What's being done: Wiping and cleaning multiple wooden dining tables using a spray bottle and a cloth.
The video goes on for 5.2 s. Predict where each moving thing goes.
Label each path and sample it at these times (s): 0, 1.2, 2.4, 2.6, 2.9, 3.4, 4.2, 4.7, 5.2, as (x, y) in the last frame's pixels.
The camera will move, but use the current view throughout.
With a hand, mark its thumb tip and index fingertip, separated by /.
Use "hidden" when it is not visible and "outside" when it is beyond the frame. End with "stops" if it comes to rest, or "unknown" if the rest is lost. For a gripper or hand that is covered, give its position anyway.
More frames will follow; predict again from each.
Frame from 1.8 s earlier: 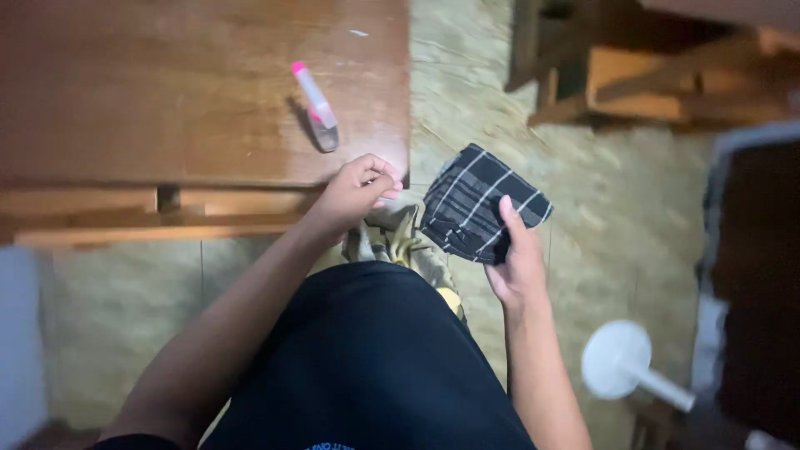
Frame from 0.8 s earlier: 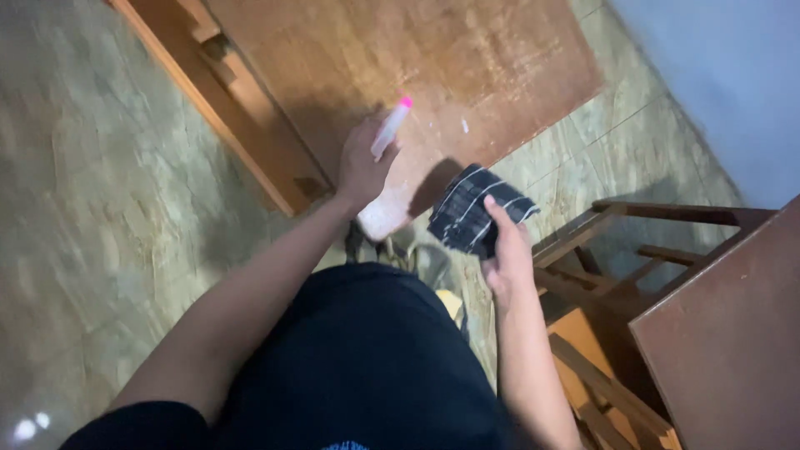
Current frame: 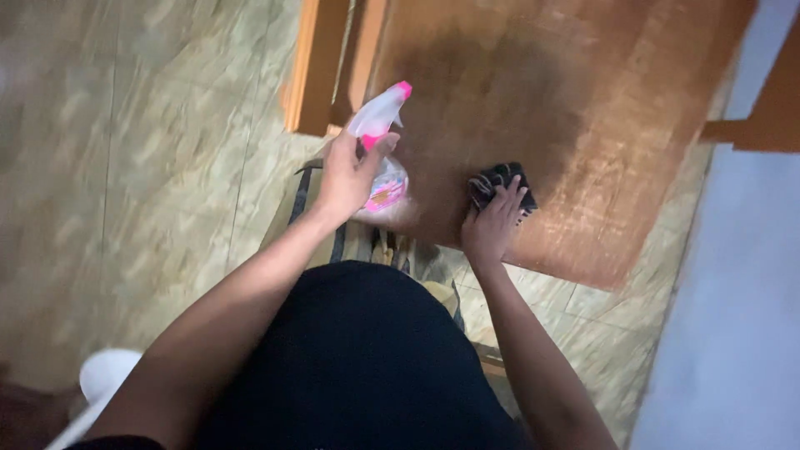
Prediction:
clear spray bottle with pink nozzle: (379, 156) (335, 178) (436, 205) (450, 219) (451, 224) (454, 225) (477, 227) (525, 275) (541, 381)
black checked cloth: (501, 189) (510, 198) (528, 221) (516, 223) (516, 228) (521, 230) (533, 247) (560, 346) (552, 444)
left hand: (392, 138)/(384, 119) (363, 169)/(364, 154) (446, 211)/(443, 195) (449, 220)/(456, 203) (456, 226)/(457, 204) (460, 227)/(463, 209) (482, 234)/(483, 209) (542, 263)/(549, 257) (569, 406)/(591, 394)
right hand: (475, 207)/(498, 186) (483, 210)/(528, 188) (512, 246)/(523, 222) (506, 250)/(519, 225) (506, 255)/(511, 232) (507, 257)/(515, 237) (522, 270)/(537, 244) (571, 370)/(570, 346) outside/(563, 447)

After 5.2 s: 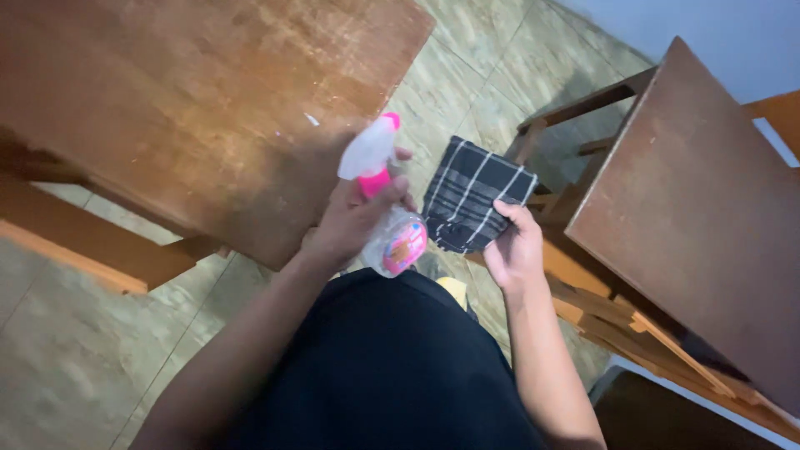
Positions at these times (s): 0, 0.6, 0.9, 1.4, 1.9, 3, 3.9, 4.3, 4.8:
clear spray bottle with pink nozzle: (382, 200) (453, 196) (486, 195) (506, 182) (403, 179) (219, 197) (213, 197) (212, 186) (191, 165)
black checked cloth: (476, 196) (539, 183) (573, 176) (595, 168) (527, 176) (325, 172) (308, 166) (302, 161) (335, 163)
left hand: (404, 182)/(408, 156) (481, 188)/(474, 203) (521, 198)/(502, 206) (538, 192)/(520, 182) (432, 174)/(427, 160) (236, 200)/(212, 161) (227, 195)/(208, 165) (237, 193)/(201, 149) (263, 173)/(225, 128)
right hand: (499, 204)/(483, 187) (565, 196)/(554, 168) (596, 188)/(575, 159) (619, 184)/(598, 152) (554, 183)/(542, 159) (334, 168)/(332, 151) (314, 162)/(314, 146) (310, 157)/(309, 142) (343, 159)/(339, 142)

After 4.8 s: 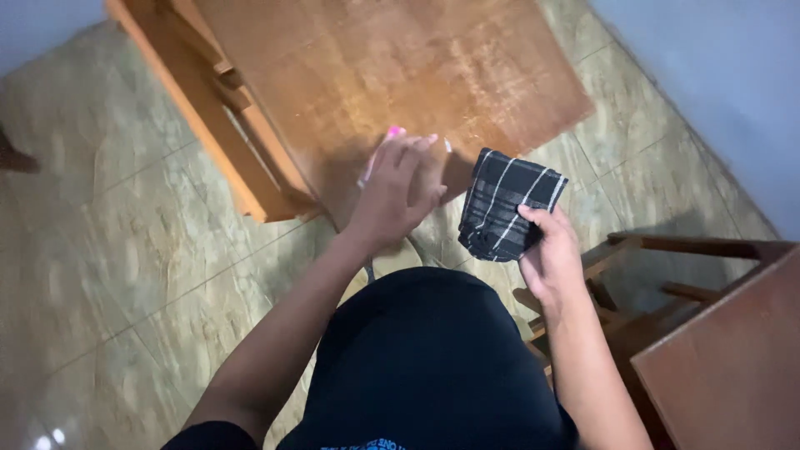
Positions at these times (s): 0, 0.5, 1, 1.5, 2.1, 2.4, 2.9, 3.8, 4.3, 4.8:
black checked cloth: (510, 205) (610, 308) (646, 406) (607, 449) outside outside outside outside outside outside
left hand: (441, 191)/(429, 137) (571, 281)/(595, 244) (641, 381)/(646, 360) (615, 431)/(614, 428) outside outside outside/(579, 430) (573, 436)/(579, 439) (561, 426)/(567, 430) (570, 433)/(575, 436)
right hand: (525, 208)/(521, 185) (636, 322)/(631, 301) (669, 435)/(664, 403) outside outside outside outside outside outside outside

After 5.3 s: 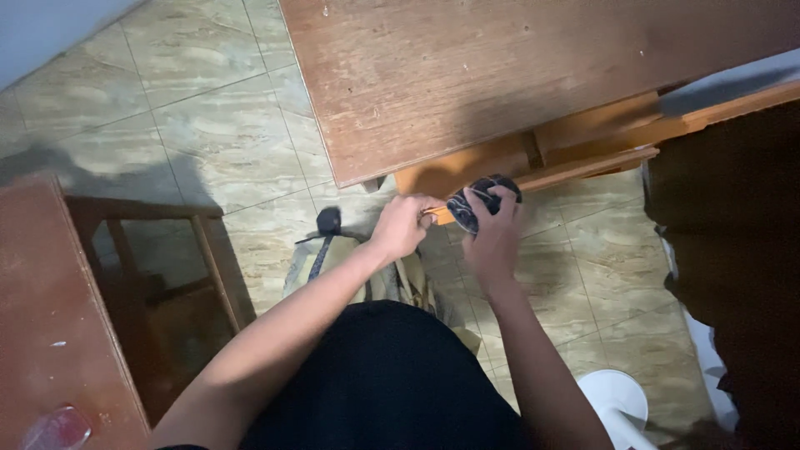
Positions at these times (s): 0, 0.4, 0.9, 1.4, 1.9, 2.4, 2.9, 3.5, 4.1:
black checked cloth: (482, 201) (466, 203) (479, 193) (474, 192) (517, 182) (496, 184) (430, 230) (303, 270) (267, 308)
left hand: (428, 219)/(444, 203) (429, 221)/(443, 196) (459, 219)/(455, 180) (454, 211)/(457, 177) (442, 220)/(444, 186) (430, 216)/(433, 187) (396, 218)/(392, 187) (255, 266)/(267, 253) (229, 302)/(239, 281)
right hand: (474, 234)/(467, 193) (464, 233)/(451, 195) (476, 221)/(462, 185) (476, 217)/(459, 182) (512, 202)/(504, 166) (491, 212)/(486, 171) (429, 224)/(432, 203) (318, 252)/(320, 229) (263, 313)/(286, 260)

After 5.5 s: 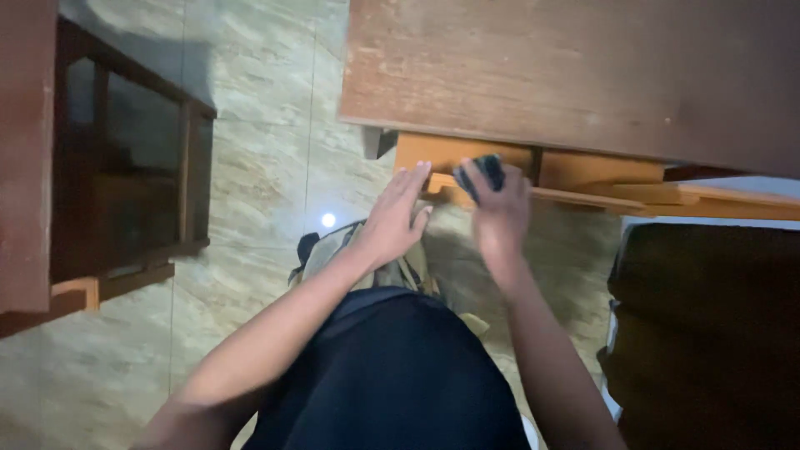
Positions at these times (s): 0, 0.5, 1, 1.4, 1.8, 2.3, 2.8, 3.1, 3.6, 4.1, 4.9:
black checked cloth: (480, 176) (547, 197) (565, 189) (488, 188) (555, 186) (457, 192) (579, 190) (458, 184) (597, 191) (527, 234) (124, 225)
left hand: (425, 211)/(423, 163) (423, 219)/(436, 173) (417, 222)/(426, 174) (422, 228)/(431, 175) (418, 234)/(427, 180) (412, 241)/(427, 179) (415, 233)/(423, 178) (409, 239)/(420, 173) (454, 221)/(462, 163) (462, 232)/(457, 181) (60, 221)/(107, 175)
right hand: (480, 200)/(464, 166) (524, 211)/(545, 177) (550, 202)/(561, 163) (466, 213)/(480, 164) (545, 196)/(559, 166) (441, 222)/(446, 171) (578, 179)/(594, 182) (446, 219)/(443, 171) (590, 197)/(633, 158) (524, 231)/(551, 201) (80, 233)/(75, 172)

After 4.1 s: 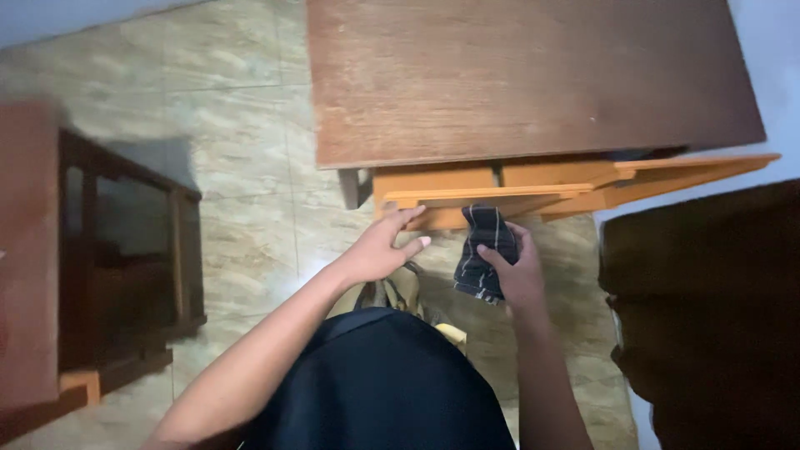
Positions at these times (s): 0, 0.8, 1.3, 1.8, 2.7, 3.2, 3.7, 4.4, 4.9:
black checked cloth: (485, 252) (156, 217) (52, 228) outside outside outside outside outside outside
left hand: (426, 243)/(421, 206) (109, 212)/(146, 190) (16, 227)/(31, 205) outside outside outside outside outside outside
right hand: (481, 249)/(502, 225) (127, 214)/(131, 175) (30, 209)/(19, 190) outside outside outside outside outside outside

